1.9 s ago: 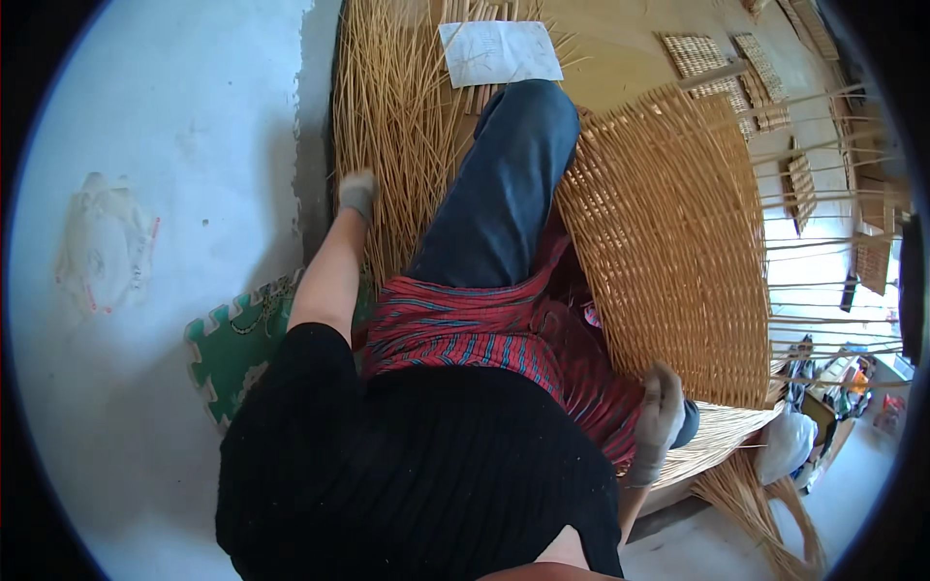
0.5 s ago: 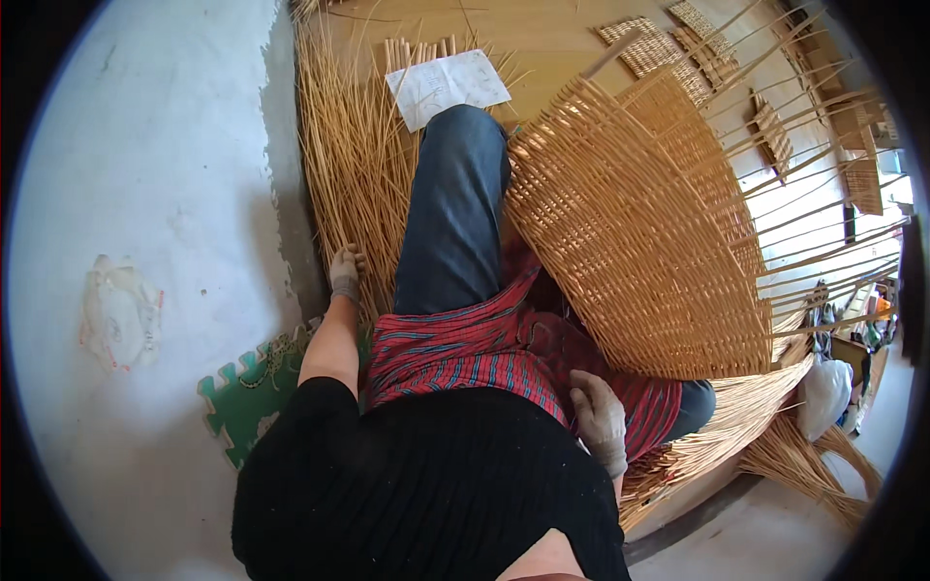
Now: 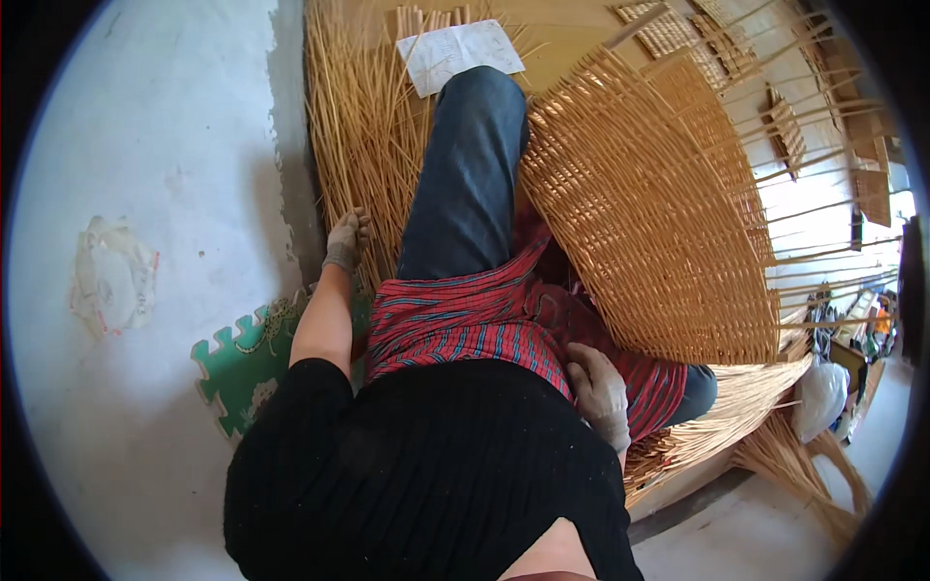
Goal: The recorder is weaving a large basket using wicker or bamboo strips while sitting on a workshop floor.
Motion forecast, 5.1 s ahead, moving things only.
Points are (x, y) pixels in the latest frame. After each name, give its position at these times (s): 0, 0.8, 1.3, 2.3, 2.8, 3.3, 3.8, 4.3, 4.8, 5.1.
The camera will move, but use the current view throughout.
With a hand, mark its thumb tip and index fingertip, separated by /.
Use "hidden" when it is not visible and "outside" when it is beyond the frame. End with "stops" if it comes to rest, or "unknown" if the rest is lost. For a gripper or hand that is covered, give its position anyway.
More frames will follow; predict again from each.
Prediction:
large wicker basket: (654, 225) (654, 225) (654, 225) (654, 225) (654, 225) (654, 225) (654, 225) (654, 225) (669, 206) (671, 225)
thin wicker strip: hidden (599, 194) (644, 216) (316, 98) hidden hidden hidden hidden hidden hidden
long wicker strip: hidden hidden hidden hidden hidden (741, 404) (716, 297) (681, 194) (691, 153) (742, 193)
left hand: (352, 210)/(361, 209) (619, 219)/(613, 217) (632, 178)/(634, 189) outside (381, 23)/(363, 16) (717, 274)/(729, 265) (533, 68)/(561, 74) (658, 186)/(707, 207) (650, 139)/(700, 156) (694, 142)/(729, 167)
right hand: (575, 366)/(575, 347) (599, 355)/(608, 326) (728, 389)/(729, 374) (715, 398)/(722, 391) (673, 448)/(676, 455) (683, 389)/(674, 374) (757, 421)/(756, 418) (761, 306)/(759, 295) (840, 209)/(878, 231) (779, 349)/(778, 337)

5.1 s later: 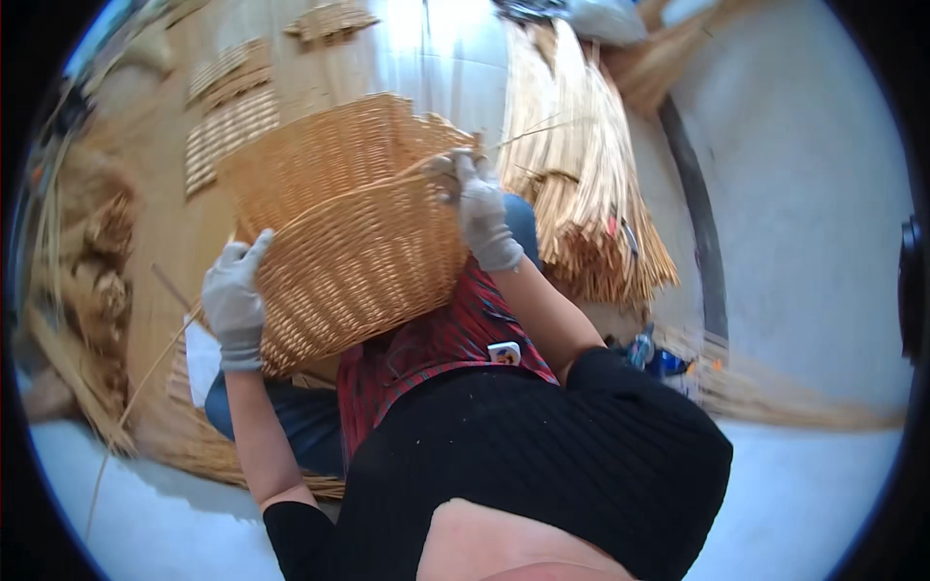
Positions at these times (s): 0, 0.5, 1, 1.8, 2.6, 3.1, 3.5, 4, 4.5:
large wicker basket: (356, 229) (357, 231) (350, 229) (340, 227) (365, 222) (344, 216) (346, 211) (347, 202) (354, 200)
long wicker strip: (283, 229) (307, 211) (312, 218) (340, 203) (315, 216) (329, 209) stops
left hand: (247, 276)/(266, 236) (257, 264)/(279, 225) (349, 227)/(349, 186) (459, 173)/(442, 138) (436, 98)/(428, 88) (470, 170)/(458, 138) (462, 171)/(457, 143) stops
right hand: (463, 149)/(452, 149) (477, 151)/(465, 151) (484, 119)/(478, 117) (508, 110)/(499, 103) (443, 139)/(461, 137) (473, 118)/(458, 121) (450, 117)/(450, 131) (455, 132)/(454, 136) (468, 116)/(454, 135)

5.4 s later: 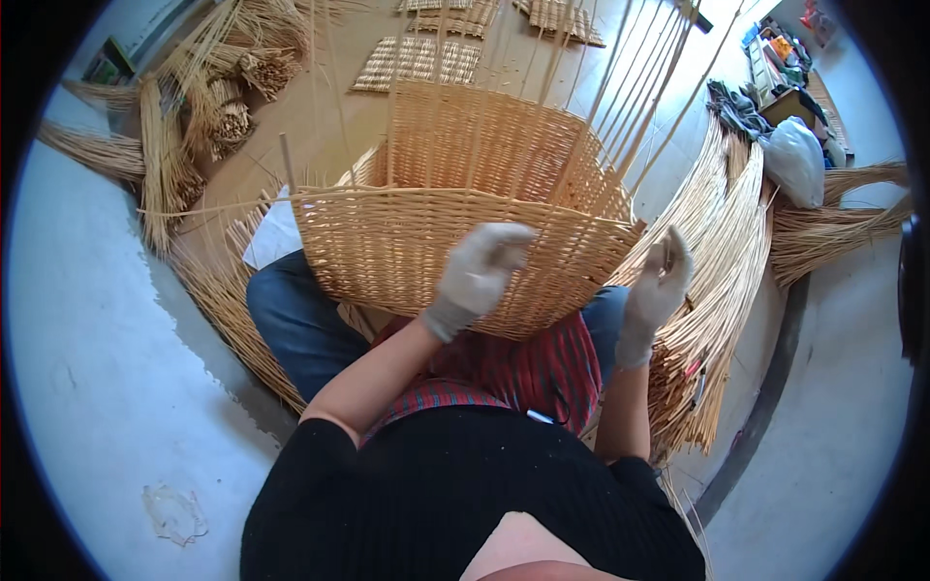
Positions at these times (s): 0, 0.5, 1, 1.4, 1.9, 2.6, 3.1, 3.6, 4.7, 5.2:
large wicker basket: (472, 211) (450, 208) (456, 204) (455, 213) (433, 216) (444, 200) (442, 203) (441, 202) (436, 201) (442, 196)
long wicker strip: (392, 190) (354, 186) (354, 189) (427, 110) (329, 187) (324, 143) (365, 142) (289, 186) (243, 199) (357, 104)
left hand: (512, 248)/(519, 221) (319, 169)/(326, 192) (330, 181)/(341, 189) (444, 41)/outside (281, 178)/(280, 167) (296, 108)/(262, 89) (354, 179)/(340, 150) (372, 194)/(375, 165) (290, 179)/(296, 177) (342, 149)/(342, 123)
right hand: (642, 245)/(661, 227) (423, 234)/(416, 174) (428, 230)/(421, 173) (436, 205)/(440, 150) (425, 199)/(409, 172) (393, 187)/(365, 151) (388, 122)/(420, 126) (412, 186)/(412, 148) (319, 165)/(332, 141) (327, 170)/(338, 156)

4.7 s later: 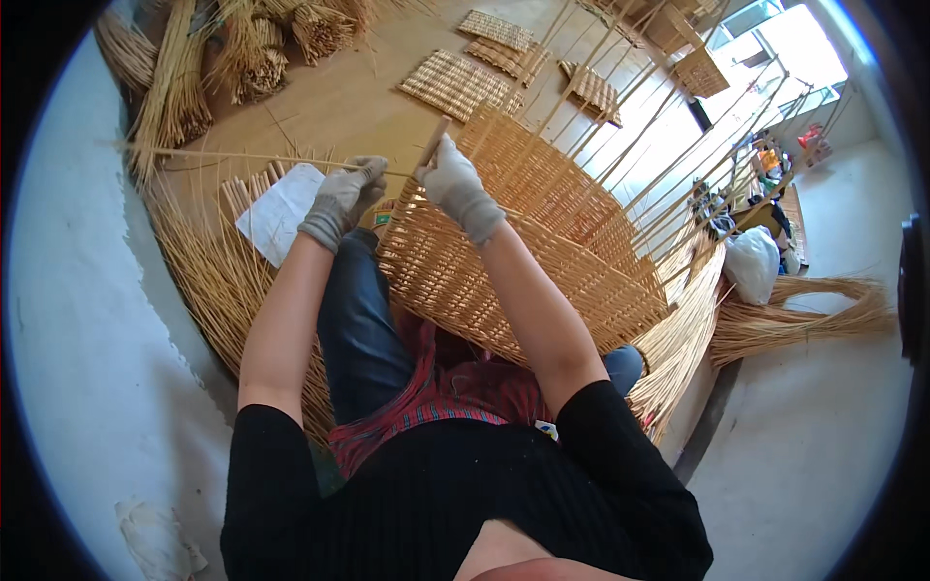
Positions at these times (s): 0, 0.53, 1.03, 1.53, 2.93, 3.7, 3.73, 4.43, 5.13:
large wicker basket: (523, 244) (522, 237) (531, 237) (531, 233) (546, 240) (552, 266) (549, 267) (549, 258) (577, 275)
long wicker strip: (312, 163) (466, 120) (478, 110) (428, 183) (545, 236) (585, 247) (605, 250) (568, 175) (617, 276)
left hand: (373, 163)/(376, 164) (427, 155)/(429, 127) (440, 154)/(440, 146) (412, 178)/(407, 155) (437, 156)/(433, 131) (480, 173)/(467, 168) (481, 172)/(465, 166) (536, 201)/(527, 210) (588, 194)/(573, 181)
right hand: (422, 165)/(439, 146) (415, 171)/(432, 162) (456, 73)/(518, 75) (429, 177)/(423, 176) (556, 242)/(556, 238) (605, 250)/(598, 242) (604, 252)/(595, 244) (613, 142)/(659, 101) (648, 287)/(655, 282)

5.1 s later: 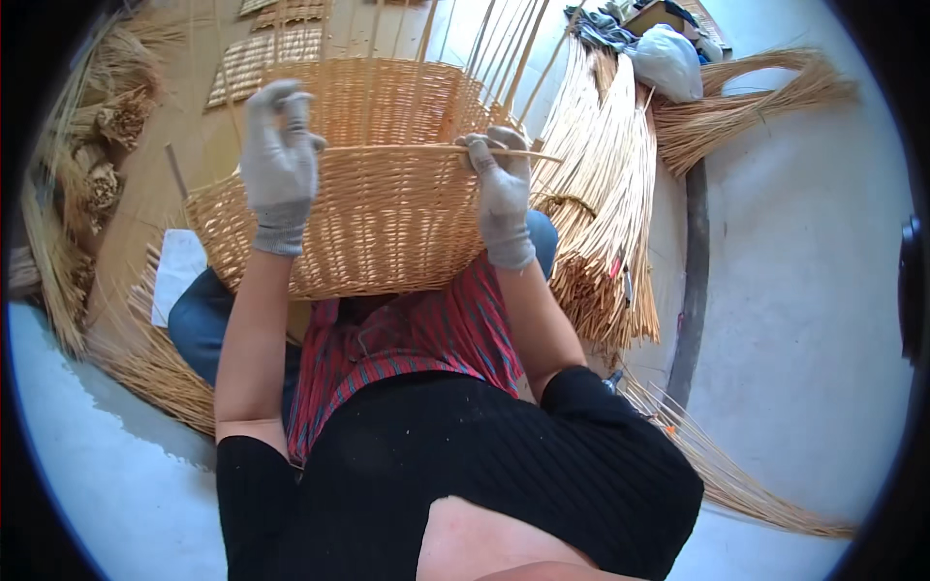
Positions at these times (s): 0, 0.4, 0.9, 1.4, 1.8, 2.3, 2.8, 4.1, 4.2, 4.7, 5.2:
large wicker basket: (371, 182) (366, 184) (415, 186) (430, 186) (427, 188) (416, 184) (383, 198) (380, 197) (380, 196) (384, 187) (371, 191)
long wicker strip: (436, 148) (395, 115) (490, 150) hidden hidden hidden hidden hidden hidden hidden hidden
red-handled pruning shears: (618, 264) (618, 264) (618, 264) (618, 264) (618, 264) (605, 269) (617, 263) (603, 172) (605, 193) (612, 256) (611, 274)
left hand: (316, 98)/(303, 95) (380, 116)/(380, 141) (426, 126)/(413, 99) (443, 136)/(428, 138) (410, 119)/(388, 133) (448, 139)/(437, 144) (466, 144)/(450, 147) (470, 135)/(438, 145) (468, 131)/(440, 146) (456, 144)/(445, 131) (472, 162)/(459, 140)
right hand: (482, 137)/(493, 126) (411, 34)/outside (529, 149)/(533, 142) (517, 276)/(514, 277) (491, 334)/(490, 324) (595, 263)/(623, 272) (598, 276)/(595, 272) (600, 185)/(610, 177) (596, 201)/(608, 207) (598, 252)/(622, 253) (542, 217)/(546, 194)

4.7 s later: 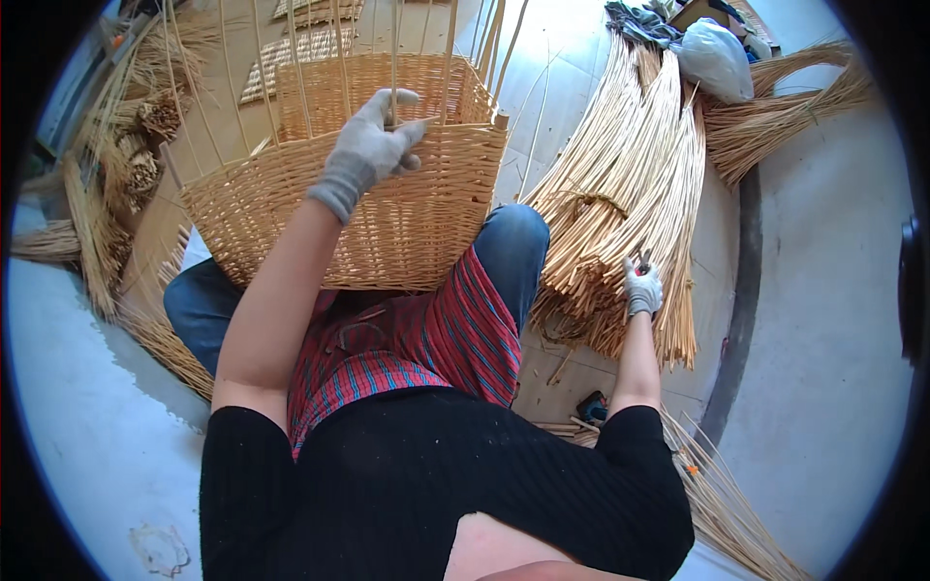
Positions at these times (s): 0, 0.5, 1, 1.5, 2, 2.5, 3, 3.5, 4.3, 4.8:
large wicker basket: (349, 174) (337, 179) (384, 193) (327, 196) (314, 194) (389, 172) (333, 220) (334, 203) (334, 203) (333, 192)
red-handled pruning shears: (641, 264) (632, 282) stops
long wicker strip: hidden hidden hidden hidden hidden hidden (242, 386) (231, 330) (220, 446) (200, 397)
left hand: (420, 126)/(413, 114) (436, 144)/(426, 122) (330, 126)/(348, 115) (258, 198)/(233, 185) (283, 196)/(280, 193) (294, 405)/(293, 406) (269, 403)/(267, 403) (217, 294)/(235, 271) (147, 229)/(168, 201) (194, 209)/(193, 186)
right hand: (625, 259)/(655, 263) (530, 207)/(538, 182) (495, 280)/(502, 250) (353, 241)/(348, 244) (367, 216)/(360, 175) (389, 194)/(392, 186) (358, 149)/(364, 141) (307, 232)/(312, 148) (147, 350)/(143, 332) (140, 315)/(140, 294)

